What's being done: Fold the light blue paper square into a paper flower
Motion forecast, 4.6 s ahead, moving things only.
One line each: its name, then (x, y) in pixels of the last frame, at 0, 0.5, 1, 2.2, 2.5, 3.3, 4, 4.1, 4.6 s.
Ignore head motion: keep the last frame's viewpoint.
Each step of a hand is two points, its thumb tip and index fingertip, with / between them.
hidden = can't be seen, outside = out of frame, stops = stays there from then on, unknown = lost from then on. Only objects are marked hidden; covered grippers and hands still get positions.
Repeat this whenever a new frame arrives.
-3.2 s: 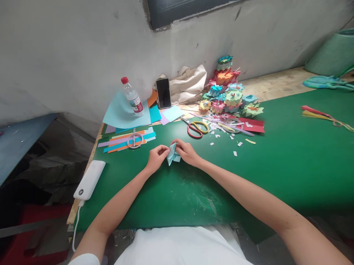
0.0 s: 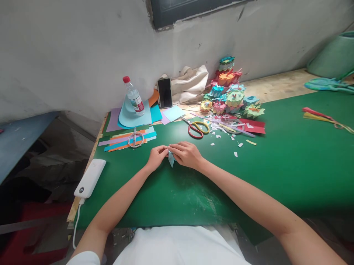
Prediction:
right hand: (173, 152)/(167, 150) (170, 154)/(167, 148) (172, 148)/(168, 145) (174, 145)/(177, 151) stops

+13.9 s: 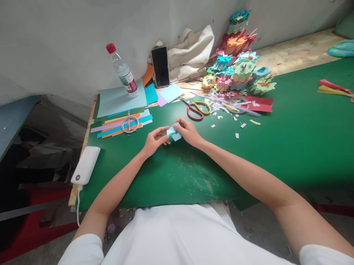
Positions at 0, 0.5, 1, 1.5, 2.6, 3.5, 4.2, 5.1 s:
light blue folded paper: (174, 132) (175, 134) (175, 135) (174, 137) stops
left hand: (170, 135)/(170, 128) (170, 133)/(169, 129) (168, 132)/(169, 132) (170, 134)/(168, 135) (172, 136)/(172, 140) stops
right hand: (173, 125)/(175, 126) (170, 132)/(171, 128) (170, 132)/(172, 131) (172, 135)/(172, 133) (171, 135)/(173, 133) (172, 130)/(171, 134) (168, 135)/(170, 134) (170, 134)/(171, 134)

